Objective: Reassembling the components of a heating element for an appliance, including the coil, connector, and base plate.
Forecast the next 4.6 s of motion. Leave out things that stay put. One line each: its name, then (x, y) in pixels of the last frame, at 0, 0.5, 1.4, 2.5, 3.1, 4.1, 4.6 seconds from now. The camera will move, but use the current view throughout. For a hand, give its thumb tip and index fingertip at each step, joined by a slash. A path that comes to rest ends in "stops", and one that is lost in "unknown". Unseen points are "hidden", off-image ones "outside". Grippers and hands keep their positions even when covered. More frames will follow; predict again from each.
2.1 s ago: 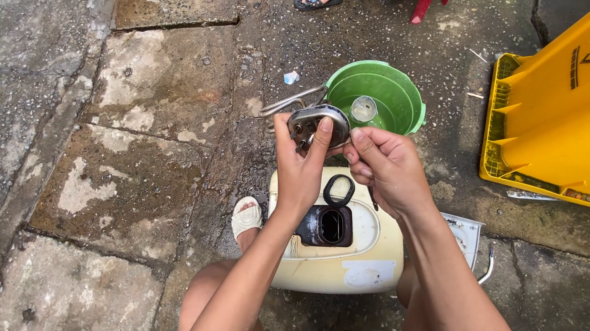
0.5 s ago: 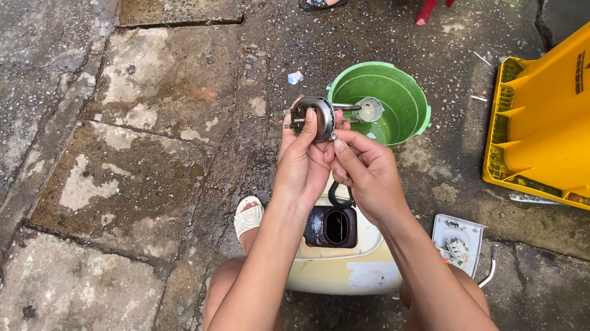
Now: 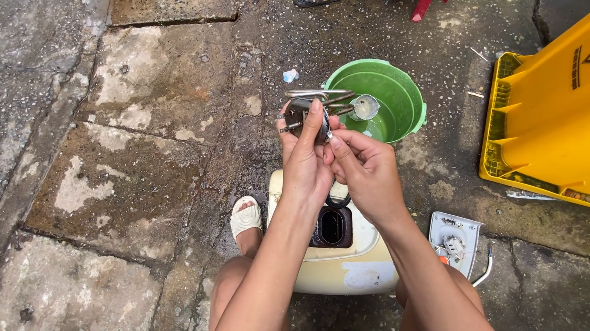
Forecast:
metal heating element with oval base plate: (306, 112) (306, 113) (301, 117) (303, 121) (288, 118) stops
thin metal scraping tool: (330, 136) (332, 138) hidden hidden (316, 142) stops
left hand: (317, 107)/(297, 105) (318, 106)/(293, 101) (332, 119)/(292, 104) (321, 117)/(292, 107) (301, 109)/(276, 105) (297, 109)/(271, 110) (304, 111)/(272, 111)
right hand: (333, 142)/(318, 142) (336, 142)/(322, 144) (338, 142)/(325, 154) (334, 140)/(321, 152) (323, 147)/(309, 134) (319, 150)/(308, 135) (323, 149)/(308, 142)

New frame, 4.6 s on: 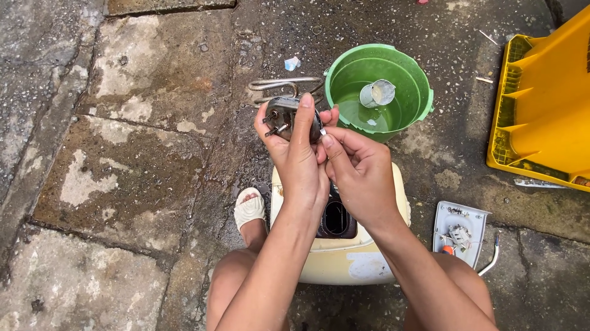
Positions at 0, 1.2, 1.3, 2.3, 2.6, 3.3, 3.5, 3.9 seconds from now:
right hand: (327, 138)/(312, 131) (326, 135)/(314, 143) (324, 134)/(312, 140) (321, 139)/(311, 150) (320, 138)/(311, 154) (320, 139)/(311, 153) (325, 134)/(315, 146) (324, 136)/(315, 152)

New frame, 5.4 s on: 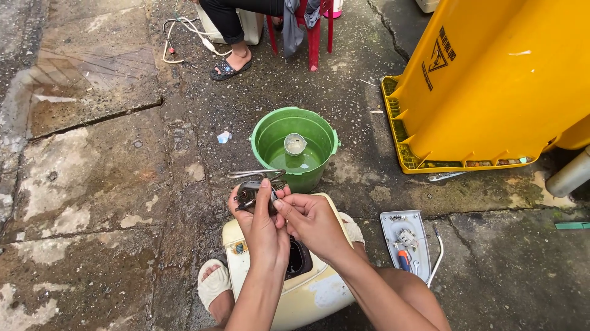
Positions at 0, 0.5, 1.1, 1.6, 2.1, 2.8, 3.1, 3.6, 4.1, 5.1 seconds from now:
metal heating element with oval base plate: (254, 191) (251, 190) (241, 184) (245, 184) (242, 185) (243, 183) (242, 177) (253, 177) (241, 183) (246, 163)
thin metal scraping tool: hidden hidden hidden hidden hidden hidden hidden (287, 189) (307, 176) (277, 179)
left hand: (266, 182)/(244, 186) (262, 177)/(240, 181) (253, 173)/(232, 176) (260, 174)/(236, 175) (254, 174)/(231, 177) (256, 174)/(232, 173) (254, 168)/(231, 167) (247, 171)/(240, 172) (224, 173)/(227, 185) (248, 161)/(235, 148)
right hand: (275, 203)/(272, 219) (273, 198)/(270, 209) (265, 200)/(260, 206) (268, 193)/(266, 205) (265, 195)/(262, 204) (267, 194)/(265, 205) (266, 195)/(259, 199) (266, 187)/(267, 191) (289, 169)/(283, 182) (282, 182)/(270, 165)

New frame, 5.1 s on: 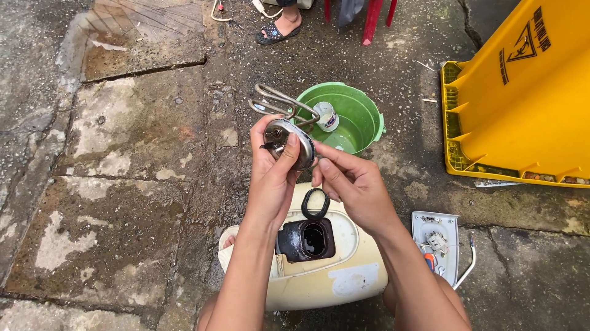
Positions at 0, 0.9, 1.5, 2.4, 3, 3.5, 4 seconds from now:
metal heating element with oval base plate: (288, 136) (291, 142) (287, 147) (291, 147) (291, 149) (288, 149) (303, 134)
thin metal scraping tool: (318, 158) hidden hidden hidden hidden hidden (343, 146)
left hand: (290, 135)/(278, 119) (298, 140)/(285, 124) (292, 142)/(281, 127) (294, 143)/(285, 130) (294, 143)/(286, 132) (293, 142)/(284, 132) (326, 152)/(311, 125)
right hand: (323, 163)/(312, 142) (321, 164)/(311, 154) (312, 176)/(307, 160) (313, 171)/(306, 157) (313, 175)/(308, 159) (309, 178)/(305, 158) (344, 150)/(338, 144)

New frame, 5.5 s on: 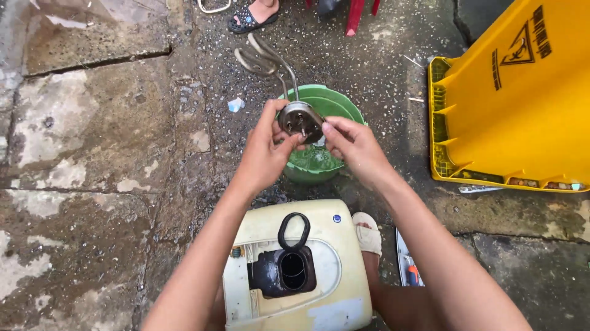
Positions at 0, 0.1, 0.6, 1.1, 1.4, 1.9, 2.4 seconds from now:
metal heating element with oval base plate: (297, 115) (297, 125) (316, 152) (325, 138) (319, 133) (310, 132) (324, 124)
thin metal scraping tool: hidden (332, 133) (344, 183) (353, 152) (346, 143) (345, 147) (359, 128)
left hand: (302, 136)/(296, 106) (304, 149)/(294, 118) (298, 147)/(306, 143) (296, 137)/(322, 127) (298, 129)/(312, 119) (283, 119)/(311, 111) (305, 127)/(314, 112)
right hand: (326, 126)/(318, 120) (320, 141)/(316, 132) (313, 187)/(314, 166) (324, 147)/(334, 165) (323, 147)/(321, 145) (321, 156)/(321, 144) (341, 132)/(339, 120)

